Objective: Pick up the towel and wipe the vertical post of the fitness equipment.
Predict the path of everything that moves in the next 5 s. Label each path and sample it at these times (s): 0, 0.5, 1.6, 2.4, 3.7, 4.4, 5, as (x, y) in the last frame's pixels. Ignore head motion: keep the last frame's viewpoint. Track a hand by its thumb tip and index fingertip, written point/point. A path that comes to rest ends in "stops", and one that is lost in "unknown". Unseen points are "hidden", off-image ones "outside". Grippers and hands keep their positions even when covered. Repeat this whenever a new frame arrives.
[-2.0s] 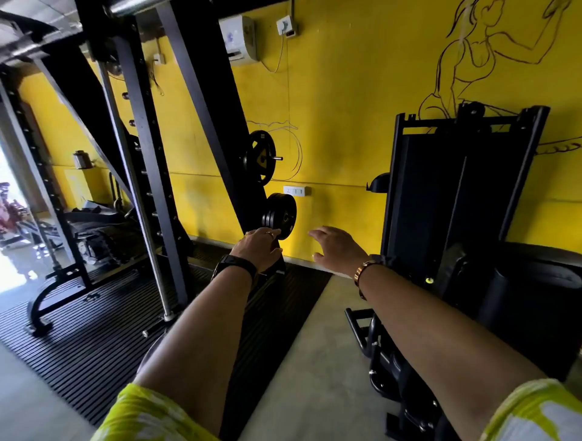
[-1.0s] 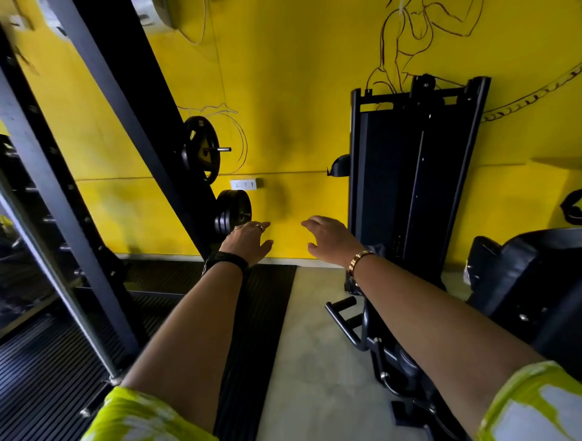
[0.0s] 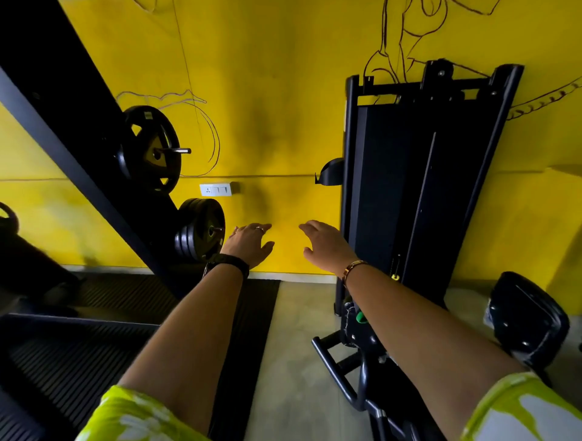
dark grey and green towel: (361, 313) (361, 313) (361, 313) (371, 304) (319, 215) (254, 210) (169, 195)
left hand: (272, 240)/(269, 221) (287, 212)/(290, 199) (361, 270)/(363, 262) (353, 282)/(353, 276) (309, 205)/(310, 200) (247, 192)/(247, 190) (148, 177)/(144, 176)
right hand: (305, 244)/(299, 222) (310, 219)/(312, 201) (384, 277)/(383, 263) (376, 300)/(369, 286) (327, 196)/(319, 191) (252, 196)/(254, 192) (173, 176)/(174, 177)

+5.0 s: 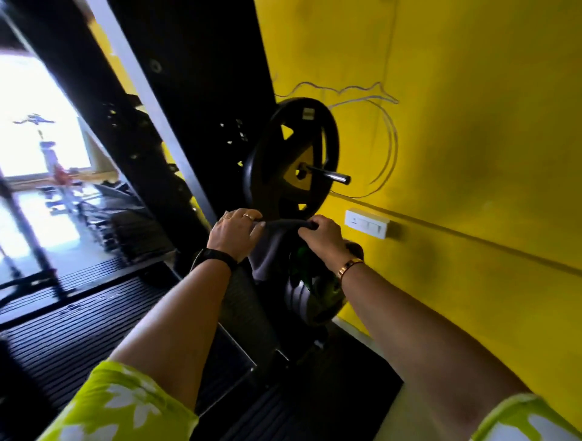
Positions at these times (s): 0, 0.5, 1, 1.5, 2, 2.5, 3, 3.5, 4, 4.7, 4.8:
dark grey and green towel: (286, 253) (272, 169) (265, 94) (191, 3) outside outside outside outside outside outside outside
left hand: (262, 221)/(259, 214) (201, 131)/(193, 122) (177, 43)/(161, 32) outside outside outside outside outside outside outside outside
right hand: (301, 230)/(303, 230) (279, 133)/(279, 127) (272, 54)/(265, 46) outside outside outside outside outside outside outside outside

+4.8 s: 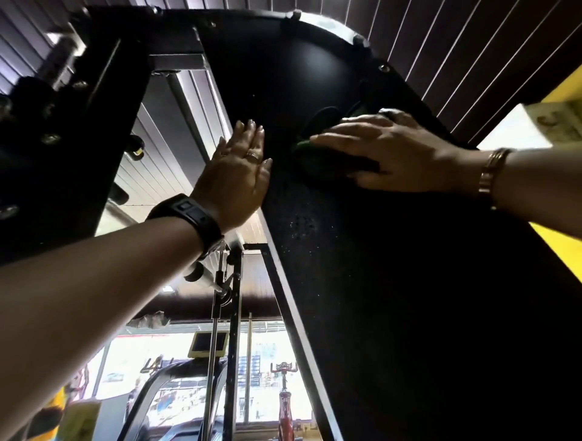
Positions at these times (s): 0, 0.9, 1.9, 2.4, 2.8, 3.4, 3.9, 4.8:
dark grey and green towel: (335, 153) (283, 109) (378, 182) (368, 225) (369, 274) (382, 307) (480, 244) (470, 288)
left hand: (267, 160)/(258, 127) (268, 161)/(248, 123) (325, 162)/(324, 140) (311, 174)/(316, 150) (311, 174)/(315, 152) (316, 179)/(315, 151) (362, 214)/(366, 192) (390, 243)/(403, 216)
right hand: (348, 177)/(312, 135) (277, 118)/(259, 74) (383, 213)/(355, 156) (338, 264)/(329, 200) (392, 316)/(339, 271) (411, 360)/(345, 319) (456, 285)/(440, 216) (457, 316)/(448, 259)

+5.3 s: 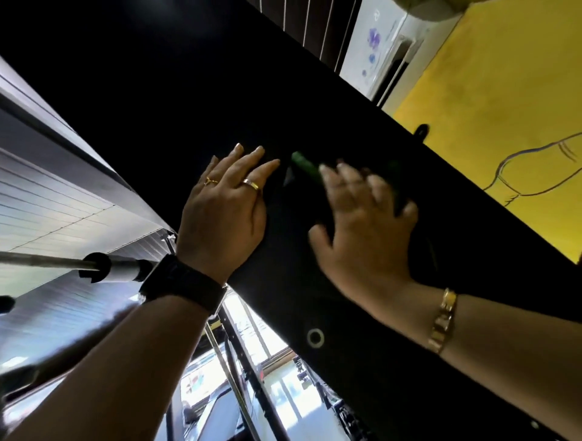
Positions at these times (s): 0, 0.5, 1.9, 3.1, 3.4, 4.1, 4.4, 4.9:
dark grey and green towel: (346, 200) (397, 239) (414, 294) (443, 359) (454, 328) (457, 440) outside (437, 422)
left hand: (254, 188)/(269, 158) (253, 188)/(268, 161) (299, 201)/(305, 161) (364, 283)/(374, 242) (349, 289)/(358, 250) (368, 298)/(361, 251) (366, 302)/(361, 252) (363, 294)/(362, 253)
right hand: (312, 225)/(325, 173) (378, 248)/(396, 186) (387, 310)/(379, 255) (396, 378)/(416, 306) (434, 305)/(468, 253) (444, 426)/(472, 352) outside (414, 421)/(417, 345)

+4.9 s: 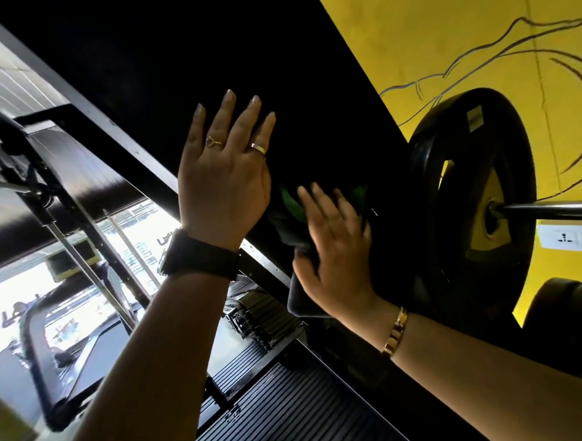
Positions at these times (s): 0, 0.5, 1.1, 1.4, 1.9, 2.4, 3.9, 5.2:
dark grey and green towel: (314, 241) (319, 153) (359, 79) (313, 216) (391, 359) (398, 373) (459, 396) (489, 371)
left hand: (265, 142)/(266, 108) (257, 136)/(237, 85) (257, 136)/(238, 88) (258, 135)/(242, 91) (331, 231)/(309, 192) (364, 287)/(344, 252) (424, 383)/(425, 342) (457, 422)/(445, 374)
right hand: (298, 245)/(306, 188) (302, 154)/(318, 97) (337, 91)/(372, 51) (282, 229)/(306, 168) (380, 377)/(378, 334) (391, 405)/(383, 349) (462, 378)/(470, 342) (482, 356)/(491, 325)

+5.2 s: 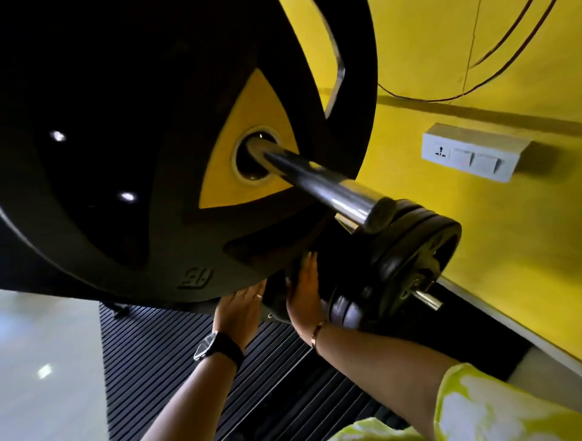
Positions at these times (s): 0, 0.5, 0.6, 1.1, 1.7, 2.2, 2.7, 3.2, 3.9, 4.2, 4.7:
dark grey and green towel: (286, 291) (284, 300) (284, 302) (282, 311) (271, 328) (272, 316) (301, 304) (304, 327) (303, 327) (321, 326) (329, 330)

